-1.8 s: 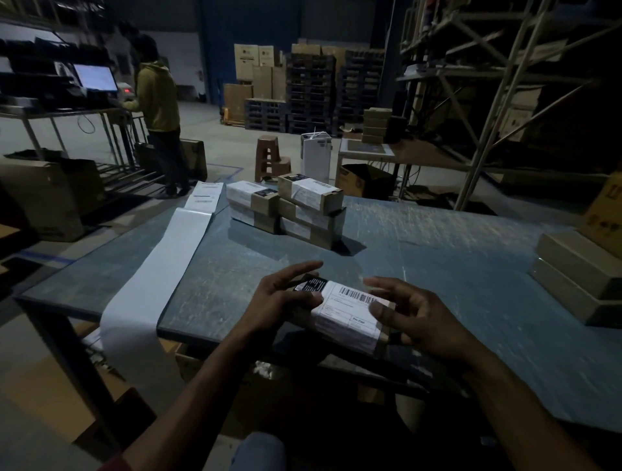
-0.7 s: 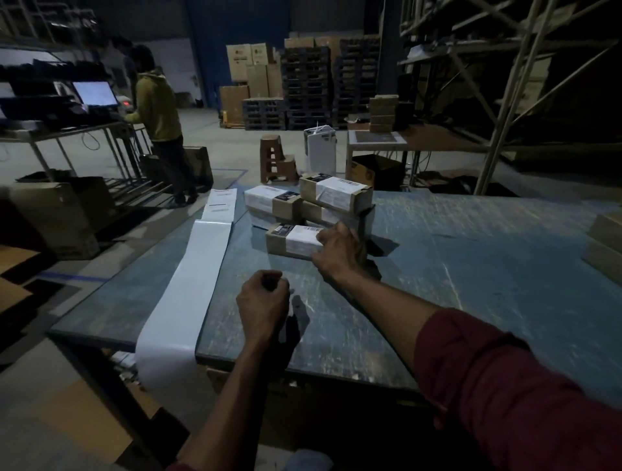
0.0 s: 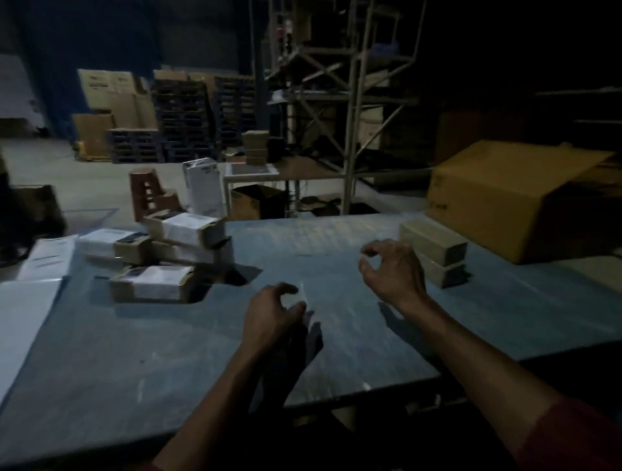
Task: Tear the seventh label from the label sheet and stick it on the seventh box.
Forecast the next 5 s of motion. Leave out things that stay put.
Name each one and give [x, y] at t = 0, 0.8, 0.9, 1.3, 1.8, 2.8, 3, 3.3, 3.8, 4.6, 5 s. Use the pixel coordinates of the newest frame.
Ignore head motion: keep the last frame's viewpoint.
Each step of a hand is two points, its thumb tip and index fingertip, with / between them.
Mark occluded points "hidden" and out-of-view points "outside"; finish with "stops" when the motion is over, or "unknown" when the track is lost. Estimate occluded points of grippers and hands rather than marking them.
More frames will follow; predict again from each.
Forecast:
small cardboard box with black sticker: [433, 241] [417, 236] [394, 243] [321, 280] [257, 312] [269, 319] stops
long white label sheet strip: [21, 316] [21, 316] [21, 316] [21, 316] [21, 316] outside [4, 426] outside [6, 411] outside outside
white barcode shipping label: [44, 267] [44, 267] [44, 267] [44, 267] [44, 267] [63, 285] [71, 296] [64, 316] [73, 327] [65, 339] [56, 348]
white barcode shipping label: [53, 247] [53, 247] [53, 247] [53, 247] [53, 247] [66, 261] [74, 266] [74, 279] [86, 288] [81, 293] [62, 303]
left hand: [303, 305]/[295, 293] [338, 311]/[328, 304] [340, 310]/[318, 278] [295, 297]/[282, 250] [214, 304]/[207, 337] [89, 371]/[45, 370] [49, 363]/[24, 358] [17, 354]/[14, 348] [1, 381]/outside outside outside
right hand: [360, 259]/[362, 254] [428, 249]/[440, 231] [413, 255]/[423, 239] [356, 276]/[353, 267] [285, 341]/[286, 281] [81, 347]/[87, 311] [56, 364]/[55, 339] [8, 407]/[18, 407] [32, 356]/[41, 340] [23, 367]/[25, 360] outside/[4, 359]

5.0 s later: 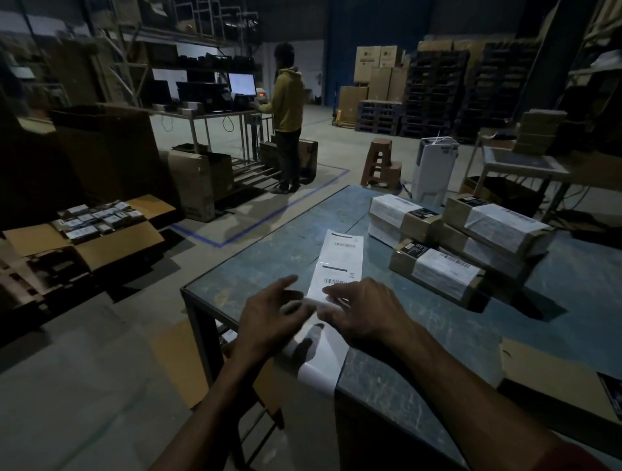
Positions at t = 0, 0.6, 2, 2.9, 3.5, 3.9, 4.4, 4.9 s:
long white label sheet strip: [321, 354] [325, 350] [322, 339] [339, 285] [360, 327] [361, 342] [384, 360] [384, 360]
white barcode shipping label: [332, 285] [337, 278] [376, 243] [414, 201] [421, 212] [426, 216] [450, 274] [542, 306]
white barcode shipping label: [342, 249] [345, 250] hidden hidden [375, 256] [375, 257] [382, 259] [382, 259]
left hand: [317, 307]/[298, 279] [330, 292]/[318, 269] [328, 292]/[320, 264] [352, 269]/[339, 239] [396, 295]/[369, 294] [405, 291]/[379, 282] [407, 228]/[429, 280] [494, 289]/[492, 287]
right hand: [316, 310]/[324, 286] [330, 291]/[337, 273] [394, 227]/[403, 221] [443, 180]/[457, 173] [441, 187]/[459, 177] [447, 190]/[464, 180] [476, 262]/[486, 235] [554, 393]/[573, 344]

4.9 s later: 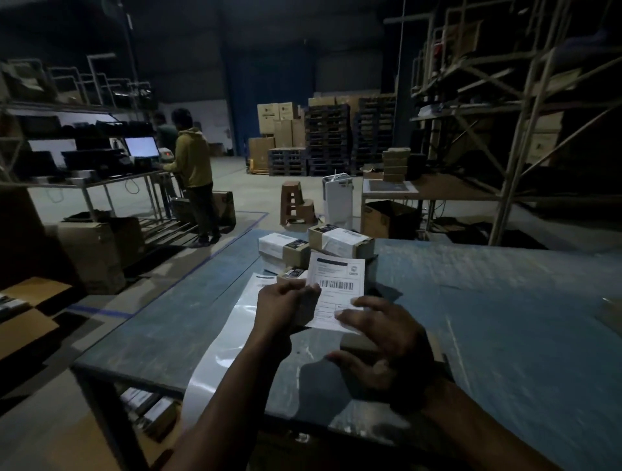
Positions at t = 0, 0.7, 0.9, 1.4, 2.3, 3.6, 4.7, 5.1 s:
small cardboard box with black sticker: [374, 350] [374, 350] [374, 350] [395, 358] [385, 366] [388, 369] [389, 364] [390, 364]
white barcode shipping label: [335, 292] [390, 315] [408, 302] [398, 327] [384, 341] [380, 350] stops
left hand: [317, 289]/[318, 288] [361, 292]/[368, 300] [345, 295]/[344, 290] [356, 366]/[351, 309] [361, 370]/[341, 299] [367, 357]/[355, 324] [360, 374]/[362, 333] [360, 377]/[362, 333]
right hand: [333, 343]/[344, 310] [413, 307]/[426, 292] [431, 301]/[443, 290] [418, 324]/[431, 312] [405, 340]/[424, 323] [399, 340]/[420, 328] [398, 345]/[420, 333] [396, 344]/[416, 337]

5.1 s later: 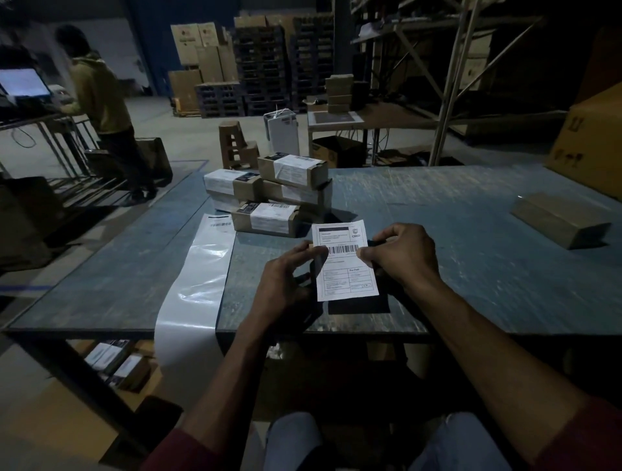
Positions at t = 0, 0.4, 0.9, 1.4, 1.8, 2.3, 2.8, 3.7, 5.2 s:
small cardboard box with black sticker: [354, 266] [352, 267] [351, 268] [352, 240] [340, 236] [339, 240] [350, 247] [348, 247] [350, 261]
white barcode shipping label: [344, 260] [343, 261] [342, 264] [343, 245] [333, 251] [329, 252] [336, 252] [338, 255] [338, 230]
left hand: [327, 287]/[325, 248] [325, 285]/[324, 249] [324, 278]/[324, 247] [293, 255]/[291, 211] [327, 234]/[314, 222] [328, 237]/[313, 222] [342, 243]/[317, 199] [322, 227]/[324, 205] [329, 273]/[319, 237]
right hand: [357, 253]/[374, 244] [354, 256]/[374, 240] [355, 256]/[378, 231] [361, 248]/[363, 231] [347, 240]/[348, 222] [340, 242]/[347, 211] [353, 245]/[367, 187] [347, 223]/[374, 184] [376, 297]/[348, 218]

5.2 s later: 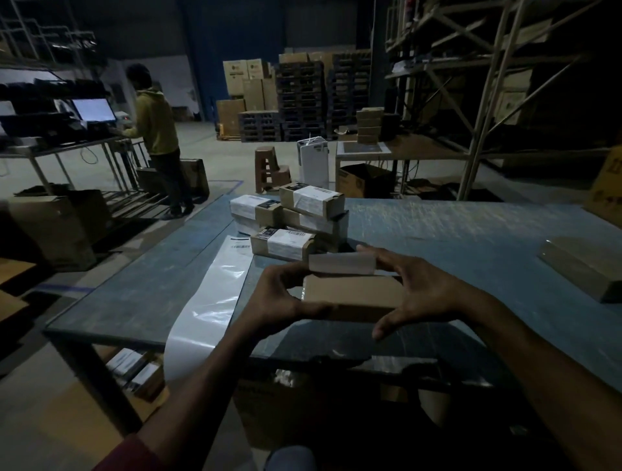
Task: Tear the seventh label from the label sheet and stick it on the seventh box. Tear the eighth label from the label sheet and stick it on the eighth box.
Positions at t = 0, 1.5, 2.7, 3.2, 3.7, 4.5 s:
small cardboard box with black sticker: [352, 295] [357, 326] [319, 285] [283, 230] [278, 226] [285, 228]
white barcode shipping label: [342, 264] [355, 307] [309, 280] [273, 226] stops
left hand: [331, 306]/[324, 269] [331, 329]/[337, 299] [303, 306]/[291, 259] [275, 250]/[242, 227] [284, 279]/[272, 261] [430, 293]/[418, 280]
right hand: [373, 335]/[354, 253] [380, 333]/[360, 294] [356, 304]/[349, 258] [305, 242]/[309, 228] [298, 234]/[298, 236] [507, 259]/[509, 254]

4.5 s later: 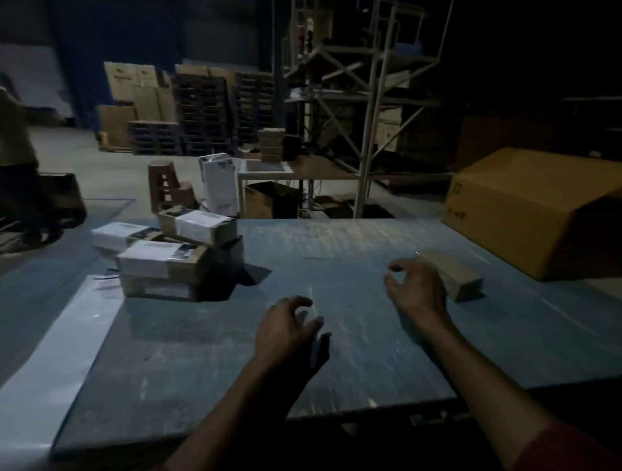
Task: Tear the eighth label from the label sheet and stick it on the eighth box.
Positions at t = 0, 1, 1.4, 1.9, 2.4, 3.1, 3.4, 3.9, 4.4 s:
small cardboard box with black sticker: [452, 273] [375, 312] [288, 326] [197, 352] [128, 376] stops
long white label sheet strip: [49, 364] [49, 364] [49, 364] [49, 364] [16, 424] [30, 467] [25, 464] [12, 458] [23, 451]
white barcode shipping label: [101, 288] [101, 288] [101, 288] [101, 288] [94, 313] [105, 339] [80, 350] [84, 331] [93, 322]
left hand: [323, 319]/[313, 305] [336, 343]/[320, 276] [270, 353]/[264, 302] [202, 335]/[194, 304] [69, 375]/[39, 401] [5, 390]/outside [8, 377]/outside [13, 350]/outside [8, 346]/outside
right hand: [387, 276]/[388, 270] [394, 296]/[392, 299] [313, 287]/[311, 314] [251, 335]/[249, 313] [121, 333]/[127, 308] [51, 388]/[55, 361] [45, 375]/[30, 350] [42, 353]/[34, 317] [47, 332]/[48, 299]

